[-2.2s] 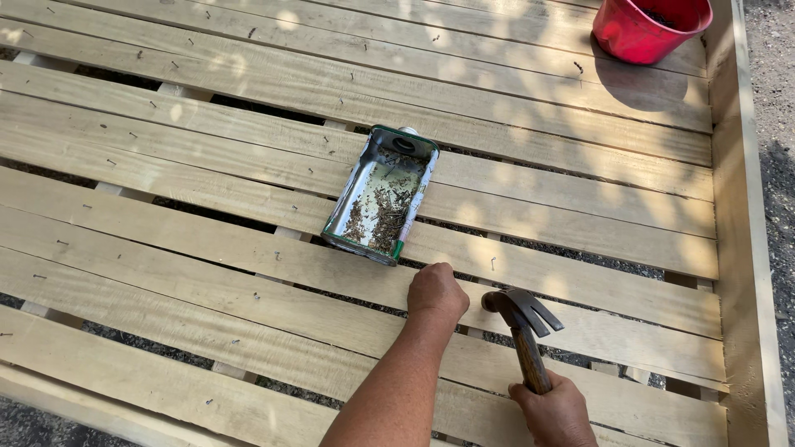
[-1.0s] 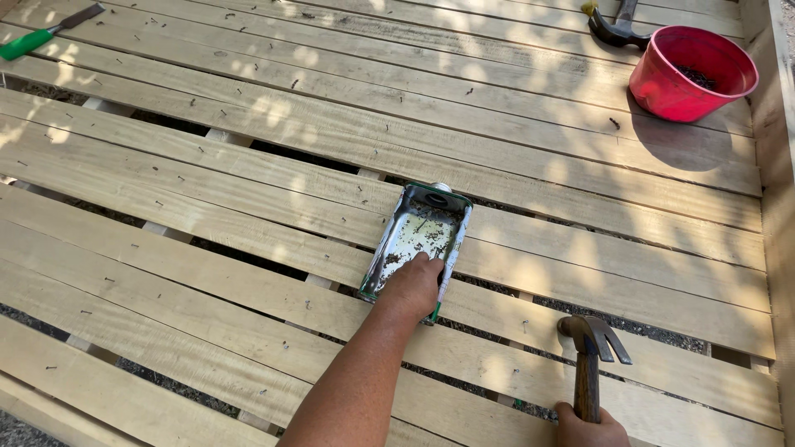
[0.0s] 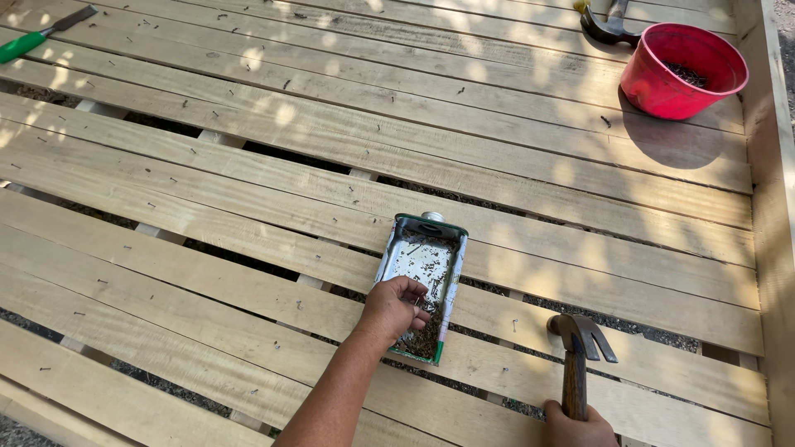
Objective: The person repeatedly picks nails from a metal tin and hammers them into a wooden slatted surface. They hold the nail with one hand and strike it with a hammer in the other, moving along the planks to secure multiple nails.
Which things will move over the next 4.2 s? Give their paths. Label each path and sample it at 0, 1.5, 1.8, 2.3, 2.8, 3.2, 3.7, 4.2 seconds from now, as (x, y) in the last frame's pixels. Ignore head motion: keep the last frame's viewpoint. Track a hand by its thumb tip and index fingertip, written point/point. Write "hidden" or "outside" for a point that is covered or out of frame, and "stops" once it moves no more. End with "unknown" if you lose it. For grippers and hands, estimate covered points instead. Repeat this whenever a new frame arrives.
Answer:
claw hammer with wooden handle: (575, 360) (563, 430) outside outside outside (548, 446) outside outside
small nail: hidden (440, 311) (488, 395) (487, 419) stops
left hand: (414, 310)/(425, 293) (440, 314)/(444, 309) (490, 389)/(491, 387) (490, 423)/(489, 423) (492, 422)/(492, 420) (490, 417)/(491, 415) (490, 414)/(489, 414) (486, 422)/(487, 414)
right hand: (552, 405)/(561, 416) outside outside outside outside outside outside outside

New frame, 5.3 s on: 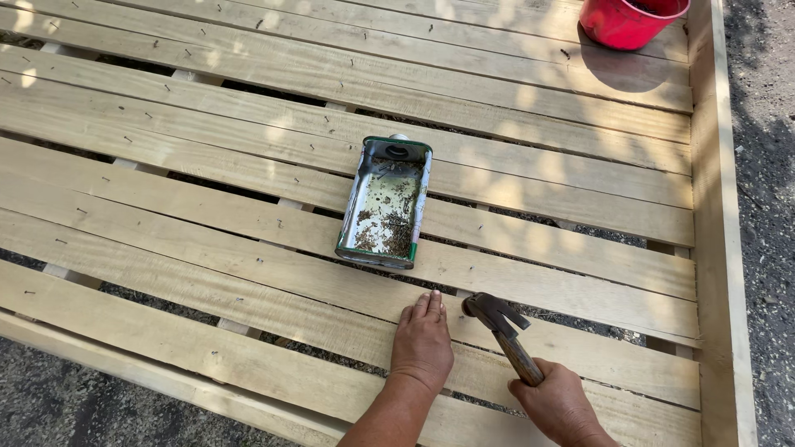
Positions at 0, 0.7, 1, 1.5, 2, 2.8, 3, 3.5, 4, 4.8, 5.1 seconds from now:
claw hammer with wooden handle: (506, 335) (505, 344) (521, 347) (502, 336) (517, 322) (537, 305) (543, 310) (546, 319) (545, 320) (539, 314) (533, 303)
left hand: (442, 322)/(441, 299) (439, 320)/(440, 300) (441, 314)/(439, 296) (444, 308)/(438, 294) (442, 315)/(443, 300) (391, 252)/(383, 215) (403, 232)/(408, 211) (397, 228)/(396, 228) (381, 225)/(387, 212) (386, 219)/(388, 205) (403, 213)/(410, 206)
right hand: (514, 386)/(521, 396) (522, 396)/(527, 404) (513, 380)/(529, 400) (512, 386)/(517, 385) (512, 367)/(520, 382) (521, 348)/(538, 352) (526, 354)/(539, 360) (530, 361)/(544, 361) (529, 364)/(543, 364) (523, 357)/(536, 360) (517, 346)/(526, 351)

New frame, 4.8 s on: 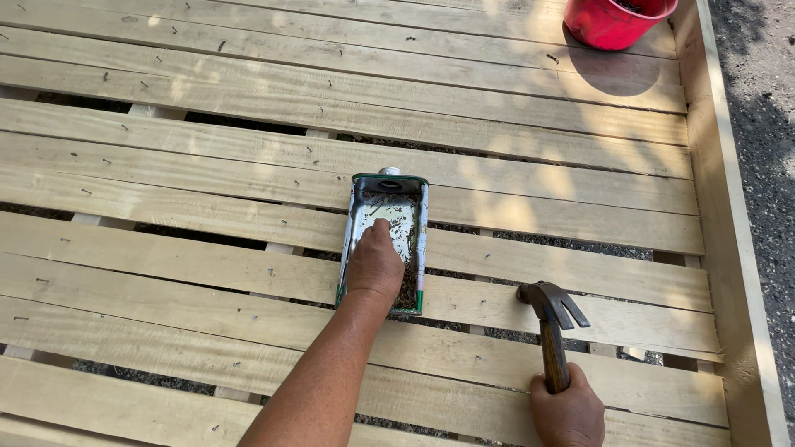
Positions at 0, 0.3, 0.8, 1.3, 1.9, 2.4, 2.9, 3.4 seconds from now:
claw hammer with wooden handle: (550, 329) (546, 322) (543, 324) (526, 402) (530, 406) (534, 404) (535, 406) (531, 410)
small nail: hidden (411, 243) (457, 353) (460, 385) (466, 387) stops
left hand: (385, 249)/(385, 232) (406, 246)/(412, 238) (457, 349)/(457, 351) (461, 382)/(461, 383) (465, 387)/(464, 386) (468, 387)/(466, 388) (465, 385)/(463, 392) (464, 382)/(463, 392)
right hand: (540, 376)/(553, 378) (535, 370)/(544, 373) (530, 367)/(541, 358) outside outside outside outside outside

